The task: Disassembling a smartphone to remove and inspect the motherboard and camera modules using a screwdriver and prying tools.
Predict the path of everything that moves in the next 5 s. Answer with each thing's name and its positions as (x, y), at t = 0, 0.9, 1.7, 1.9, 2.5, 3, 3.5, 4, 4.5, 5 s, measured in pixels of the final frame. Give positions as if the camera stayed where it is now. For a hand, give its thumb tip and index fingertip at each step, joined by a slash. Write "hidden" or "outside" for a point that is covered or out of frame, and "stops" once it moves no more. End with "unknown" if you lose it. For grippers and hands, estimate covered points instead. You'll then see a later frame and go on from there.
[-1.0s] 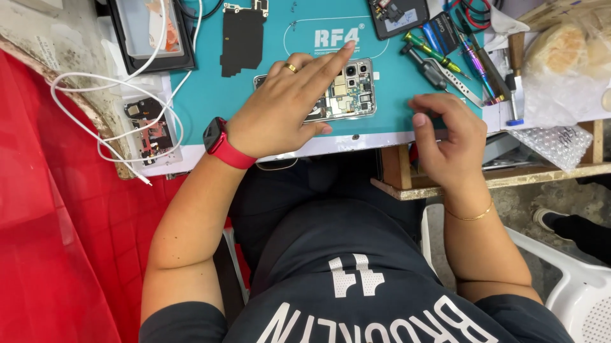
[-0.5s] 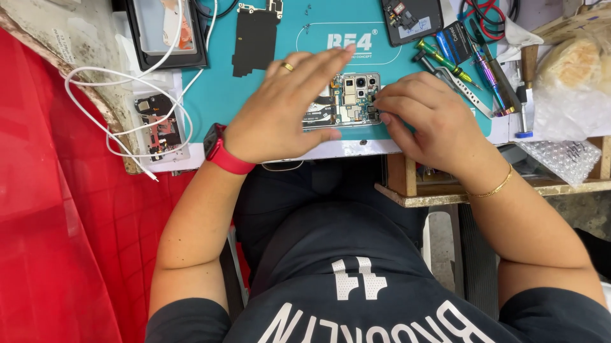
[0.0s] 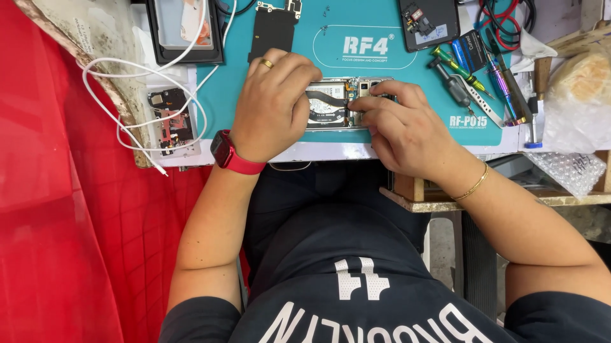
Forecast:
left hand: (292, 92)/(315, 82) (307, 98)/(349, 80) (317, 100)/(357, 81) (309, 97)/(348, 80) (310, 97)/(350, 82) (320, 91)/(354, 85) (324, 89)/(360, 81) (343, 135)/(344, 62) (343, 138)/(348, 71) (347, 134)/(335, 68)
right hand: (379, 122)/(368, 124) (391, 108)/(390, 108) (391, 106)/(391, 107) (396, 105)/(394, 106) (395, 103)/(394, 104) (395, 103)/(395, 103) (398, 100)/(399, 97) (422, 84)/(423, 76) (451, 58)/(446, 48) (432, 35)/(443, 29)

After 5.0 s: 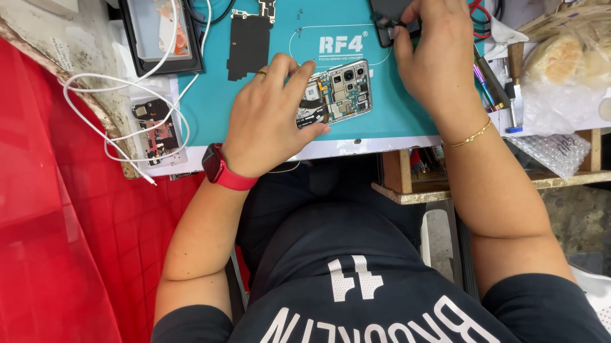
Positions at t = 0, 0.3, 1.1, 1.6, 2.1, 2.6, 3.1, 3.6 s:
opened smartphone with exposed motherboard: (316, 98) (319, 105) (353, 154) (352, 167) (344, 165) (351, 172) (356, 173) (352, 176)
small black speaker cover module: (392, 23) (405, 31) (385, 127) (407, 146) (431, 121) (375, 139) (373, 139) (367, 142)
left hand: (328, 132)/(309, 68) (311, 103)/(305, 83) (337, 162)/(337, 126) (342, 173)/(340, 136) (336, 172)/(330, 136) (339, 176)/(338, 142) (343, 177)/(343, 142) (338, 179)/(338, 144)
right hand: (403, 29)/(412, 23) (416, 42)/(428, 34) (391, 140)/(397, 126) (398, 152)/(407, 140) (439, 111)/(428, 89) (386, 135)/(383, 142) (380, 137)/(377, 143) (378, 141)/(372, 138)

